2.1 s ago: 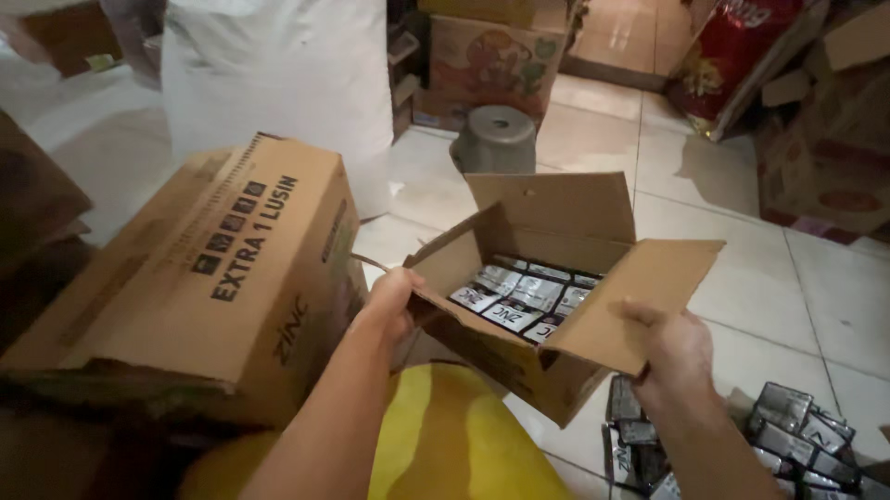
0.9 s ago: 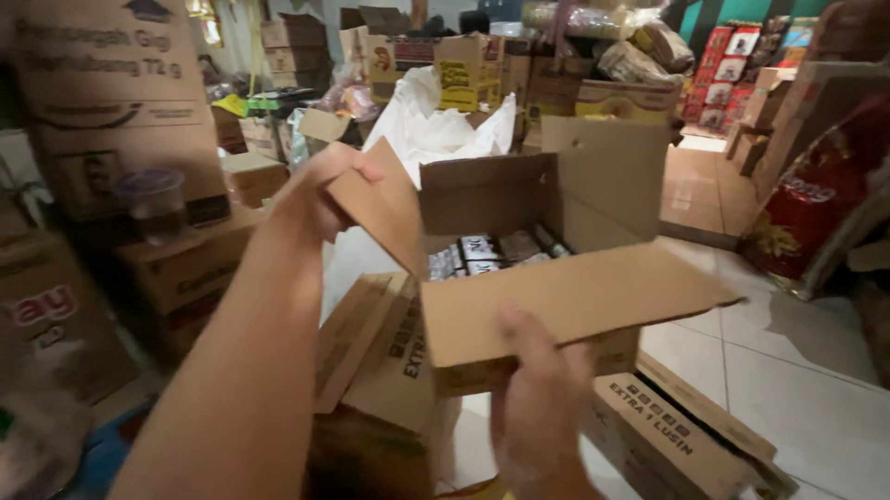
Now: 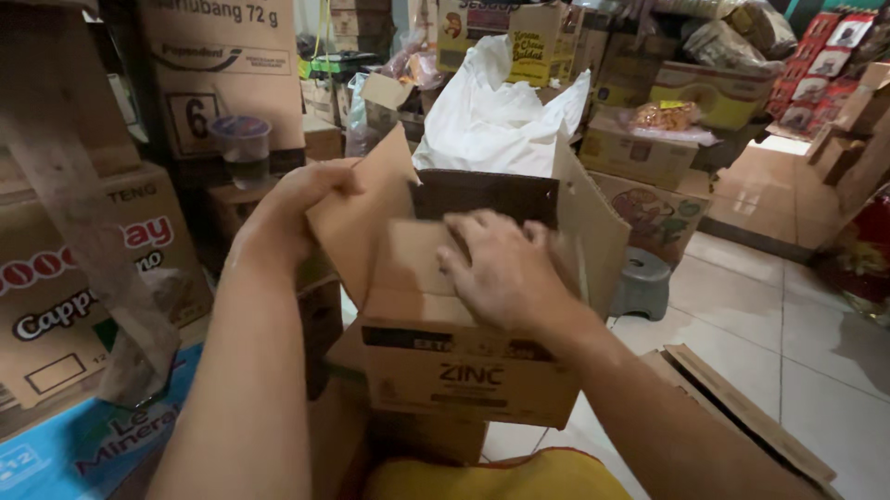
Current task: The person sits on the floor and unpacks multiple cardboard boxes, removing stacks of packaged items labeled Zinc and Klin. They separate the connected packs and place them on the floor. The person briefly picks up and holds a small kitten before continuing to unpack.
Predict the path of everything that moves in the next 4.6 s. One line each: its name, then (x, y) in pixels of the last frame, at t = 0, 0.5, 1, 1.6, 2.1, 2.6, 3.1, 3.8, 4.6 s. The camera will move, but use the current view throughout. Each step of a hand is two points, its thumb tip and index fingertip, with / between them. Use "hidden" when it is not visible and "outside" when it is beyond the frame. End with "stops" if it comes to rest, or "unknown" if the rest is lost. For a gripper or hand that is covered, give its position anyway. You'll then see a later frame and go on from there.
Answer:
cardboard Zinc box of black sachets: (473, 292) (475, 309) (482, 307) (490, 311) (410, 322) stops
cardboard Zinc box of purple sachets: (730, 417) (730, 417) (730, 417) (730, 417) (730, 417) (730, 417) (696, 422) (747, 442) (673, 484)
left hand: (358, 183)/(384, 167) (401, 187)/(414, 168) (484, 244)/(463, 205) (481, 182)/(487, 178) (785, 246)/(770, 225) (697, 410)/(675, 383) (698, 483)/(674, 465) (664, 441)/(614, 432) (588, 481)/(582, 428)
right hand: (443, 254)/(449, 225) (443, 222)/(466, 167) (450, 232)/(468, 213) (570, 158)/(587, 109) (740, 195)/(724, 190) (642, 394)/(651, 382) (687, 452)/(709, 453) (673, 480)/(681, 484) outside

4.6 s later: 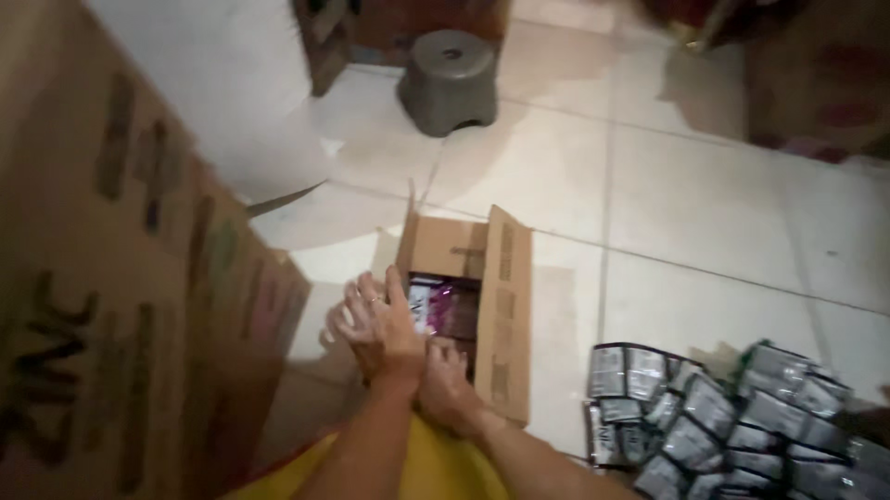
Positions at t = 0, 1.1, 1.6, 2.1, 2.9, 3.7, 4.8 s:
cardboard Zinc box of purple sachets: (459, 312) (446, 288) (396, 265) outside stops
stack of purple Zinc sachet strips: (442, 308) (442, 308) (442, 308) (445, 298) (440, 303) (460, 366) hidden
left hand: (405, 322)/(387, 271) (447, 357)/(418, 318) (470, 379)/(423, 305) (475, 363)/(430, 314) (473, 371)/(440, 317) (423, 300)/(434, 304) (362, 336)/(420, 326)
right hand: (402, 393)/(422, 335) (504, 305)/(501, 315) (490, 293)/(488, 300) (477, 313)/(473, 327) (476, 310)/(480, 317) (477, 312)/(478, 300) (480, 282)/(377, 280)

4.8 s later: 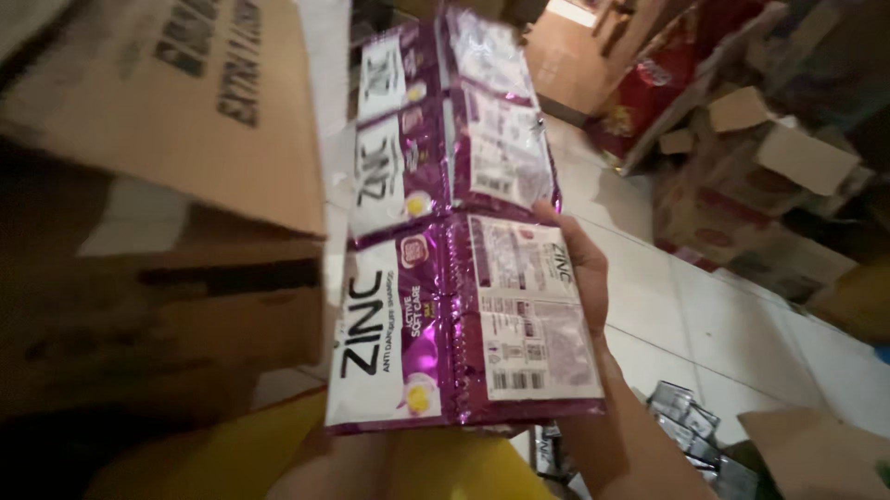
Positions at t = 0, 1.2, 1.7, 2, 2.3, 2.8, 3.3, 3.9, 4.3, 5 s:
stack of purple Zinc sachet strips: (459, 236) (358, 279) (285, 314) (299, 320) (323, 314) (319, 311) (285, 310) (300, 315) (279, 315) (259, 308)
left hand: (403, 290)/(435, 305) (364, 213)/(389, 237) (366, 284)/(363, 287) (369, 312)/(330, 260) (377, 329)/(380, 252) (405, 335)/(403, 272) (398, 319)/(374, 298) (401, 332)/(378, 300) (401, 333)/(380, 300) (400, 322)/(388, 269)
right hand: (552, 213)/(493, 204) (431, 281)/(434, 278) (312, 329)/(351, 309) (419, 268)/(435, 271) (490, 241)/(462, 276) (463, 271)/(443, 285) (405, 273)/(427, 240) (438, 277)/(424, 283) (445, 287)/(416, 295) (360, 249)/(393, 261)

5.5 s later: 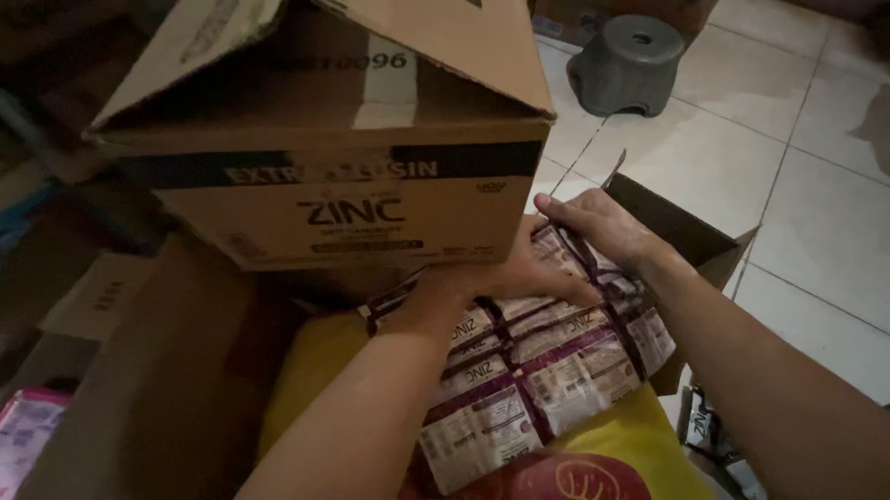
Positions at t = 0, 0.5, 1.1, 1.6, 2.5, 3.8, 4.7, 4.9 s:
stack of purple Zinc sachet strips: (521, 354) (541, 349) (525, 365) (443, 382) (432, 390) (400, 383) (428, 392) (433, 399)
left hand: (585, 309)/(543, 237) (585, 295)/(539, 243) (533, 338)/(523, 240) (437, 352)/(452, 296) (442, 314)/(453, 281) (400, 276)/(403, 263) (425, 280)/(418, 271) (447, 319)/(433, 296)
right hand: (539, 202)/(556, 249) (560, 201)/(564, 211) (578, 328)/(602, 250) (502, 357)/(489, 286) (506, 290)/(485, 280) (426, 258)/(417, 265) (469, 294)/(470, 259) (474, 303)/(470, 281)

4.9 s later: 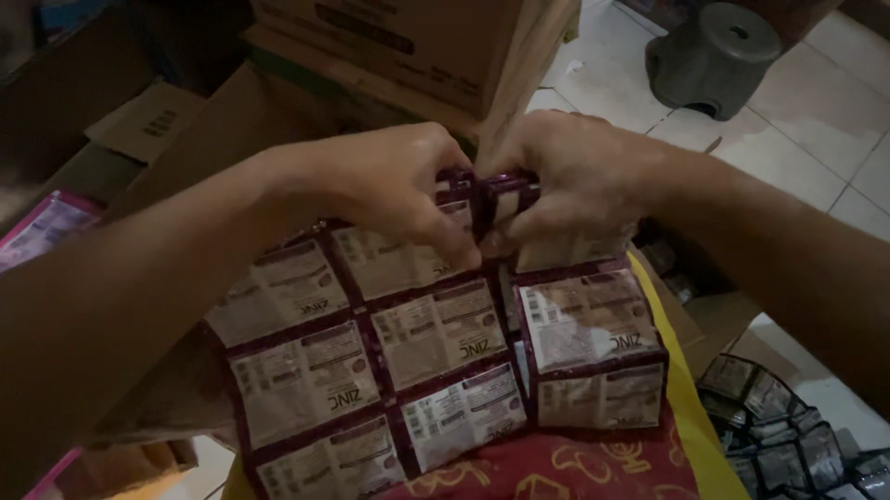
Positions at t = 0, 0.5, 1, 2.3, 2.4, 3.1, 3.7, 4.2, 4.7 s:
stack of purple Zinc sachet strips: (431, 333) (421, 326) (413, 329) (427, 264) (427, 277) (392, 260) (402, 242) (406, 269) (303, 291)
left hand: (465, 258)/(451, 235) (448, 237)/(442, 233) (447, 248)/(434, 228) (537, 431)/(502, 188) (519, 423)/(493, 241) (477, 346)/(468, 337) (478, 302)/(446, 237) (464, 263)/(456, 246) (435, 261)/(442, 212)
right hand: (493, 249)/(492, 229) (478, 244)/(496, 232) (487, 241)/(492, 229) (504, 171)/(508, 176) (497, 179)/(512, 187) (519, 350)/(501, 260) (521, 281)/(491, 227) (560, 252)/(542, 245) (660, 147)/(656, 112)

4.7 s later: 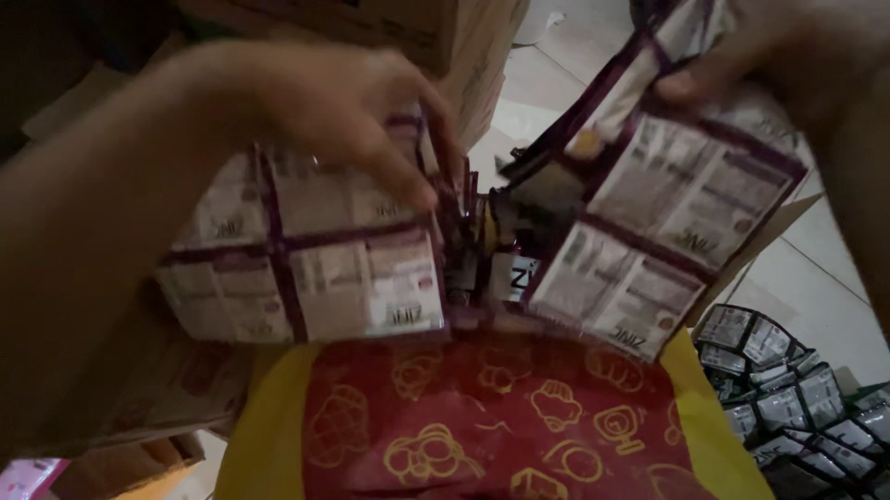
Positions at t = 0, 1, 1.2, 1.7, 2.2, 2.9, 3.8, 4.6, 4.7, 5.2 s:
stack of purple Zinc sachet strips: (313, 250) (328, 320) (320, 311) (318, 309) (348, 292) (293, 281) (304, 290) (320, 279) (322, 280) (275, 242)
purple Zinc sachet strip: (661, 208) (535, 272) (540, 280) (569, 320) stops
purple Zinc sachet strip: hidden hidden hidden hidden hidden (432, 269) (425, 288) (444, 275) (448, 274) (549, 238)
left hand: (438, 215)/(447, 169) (391, 247)/(378, 211) (366, 253)/(362, 221) (339, 233)/(338, 213) (340, 191)/(345, 152) (335, 153)/(332, 97) (333, 242)/(351, 260) (336, 217)/(320, 203) (342, 221)/(310, 208) (278, 195)/(283, 184)
right hand: (678, 89)/(673, 52) (525, 234)/(511, 171) (540, 260)/(504, 204) (449, 211)/(461, 152) (444, 172)/(422, 158) (479, 138)/(466, 157) (457, 284)/(474, 280) (434, 271)/(458, 228) (440, 276)/(444, 243) (538, 235)/(529, 215)

